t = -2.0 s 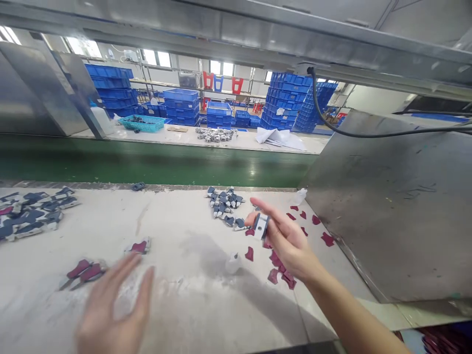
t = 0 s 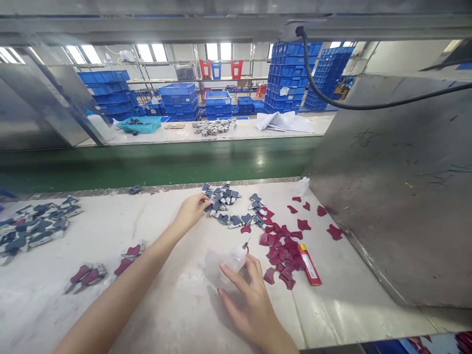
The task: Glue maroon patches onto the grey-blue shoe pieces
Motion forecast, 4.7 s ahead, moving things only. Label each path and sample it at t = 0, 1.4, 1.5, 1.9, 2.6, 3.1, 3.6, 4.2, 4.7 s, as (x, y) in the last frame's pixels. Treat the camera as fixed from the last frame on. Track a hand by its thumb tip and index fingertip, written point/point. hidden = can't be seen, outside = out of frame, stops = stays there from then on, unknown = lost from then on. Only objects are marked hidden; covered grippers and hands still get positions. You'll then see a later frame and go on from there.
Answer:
clear plastic glue bottle: (235, 264) (242, 298) (242, 298) (242, 297) (244, 298) (246, 307) (234, 303) (236, 305) (248, 301)
grey-blue shoe piece: (209, 207) (210, 284) stops
left hand: (213, 201)/(211, 203) (207, 291)/(209, 285) stops
right hand: (228, 288)/(219, 266) (232, 294)/(231, 280) (232, 293)/(231, 280) (233, 291)/(232, 279) (238, 293)/(236, 284) (238, 300)/(237, 289) (227, 296)/(227, 287) (231, 298)/(228, 293) (245, 291)/(244, 291)

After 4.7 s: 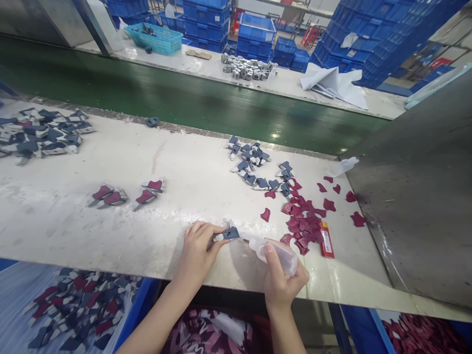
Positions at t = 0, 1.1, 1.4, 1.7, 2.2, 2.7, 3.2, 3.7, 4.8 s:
clear plastic glue bottle: (275, 256) (242, 218) stops
grey-blue shoe piece: (228, 234) (220, 240) (231, 251) (243, 264) (245, 266) (251, 276) (263, 291) (268, 296) (260, 291)
maroon patch: (265, 214) (268, 216) (275, 232) (248, 267) (245, 265) (254, 274) (262, 293) (267, 300) (259, 282)
left hand: (225, 237)/(226, 234) (210, 234)/(206, 224) (224, 247)/(218, 228) (235, 258)/(230, 237) (240, 266)/(236, 244) (245, 270)/(240, 248) (252, 282)/(247, 259) (254, 288)/(246, 264) (246, 277)/(243, 258)
right hand: (270, 247)/(266, 246) (268, 214)/(263, 210) (282, 235)/(272, 228) (255, 267)/(254, 265) (254, 267)/(250, 268) (258, 271)/(258, 257) (262, 280)/(258, 263) (261, 279)/(261, 266) (254, 278)/(265, 275)

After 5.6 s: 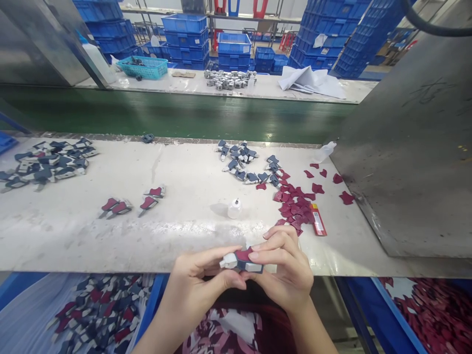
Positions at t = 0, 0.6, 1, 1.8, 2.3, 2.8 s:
grey-blue shoe piece: (243, 261) (237, 264) (240, 266) (242, 262) (187, 224) (136, 196)
maroon patch: (243, 256) (239, 259) (245, 264) (246, 262) (188, 223) (136, 194)
left hand: (243, 270)/(247, 252) (239, 264)/(245, 266) (242, 263)/(248, 259) (247, 264)/(246, 252) (189, 226)/(184, 220) (222, 172)/(223, 162)
right hand: (244, 265)/(252, 259) (240, 266)/(241, 266) (239, 264)/(249, 259) (256, 266)/(252, 284) (225, 240)/(222, 242) (222, 231)/(224, 206)

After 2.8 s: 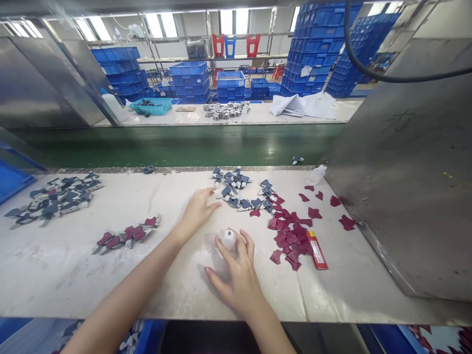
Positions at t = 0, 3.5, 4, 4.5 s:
clear plastic glue bottle: (228, 243) (263, 272) (261, 273) (260, 275)
grey-blue shoe piece: hidden (206, 258) (61, 184) hidden
left hand: (216, 201)/(216, 191) (212, 265)/(212, 255) (73, 175)/(73, 183) (189, 169)/(185, 158)
right hand: (213, 267)/(214, 240) (251, 283)/(244, 275) unknown

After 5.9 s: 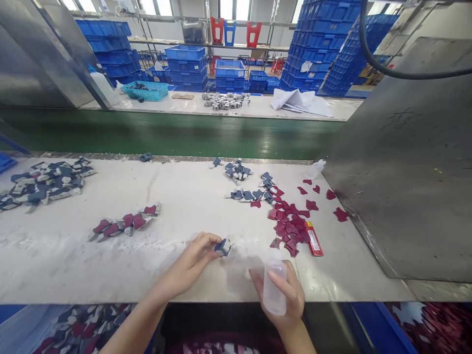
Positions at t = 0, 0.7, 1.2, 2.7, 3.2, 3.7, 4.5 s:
clear plastic glue bottle: (274, 284) (276, 279) (274, 278) hidden hidden (270, 276) (271, 282)
grey-blue shoe piece: (223, 247) (224, 261) (230, 262) (23, 174) hidden hidden hidden
grey-blue shoe piece: (216, 162) (216, 162) (216, 162) (216, 162) (216, 162) (220, 167) (225, 243)
left hand: (217, 248)/(222, 247) (214, 254)/(226, 263) (220, 258)/(232, 261) (38, 167)/(25, 168) (187, 151)/(188, 142) (220, 171)/(222, 154) (208, 243)/(227, 233)

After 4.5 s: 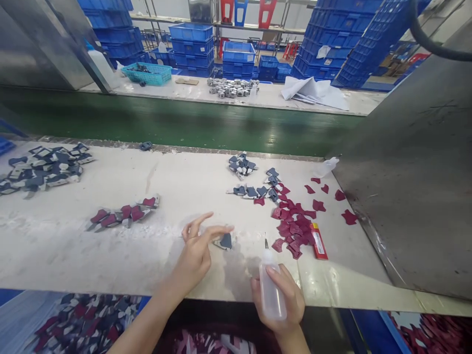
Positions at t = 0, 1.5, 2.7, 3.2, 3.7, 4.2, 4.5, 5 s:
clear plastic glue bottle: (271, 287) (283, 285) (270, 268) (272, 269) (280, 278) (264, 271) (262, 270) (269, 275)
grey-blue shoe piece: (224, 241) (231, 246) stops
left hand: (207, 241)/(227, 232) (226, 251)/(229, 234) (225, 251)/(229, 247) stops
right hand: (258, 277)/(265, 270) (266, 276)/(277, 261) (260, 262)/(264, 252) (262, 263)/(266, 254) (271, 268)/(272, 262) (255, 265)/(258, 255) (253, 266)/(256, 254) (262, 267)/(262, 261)

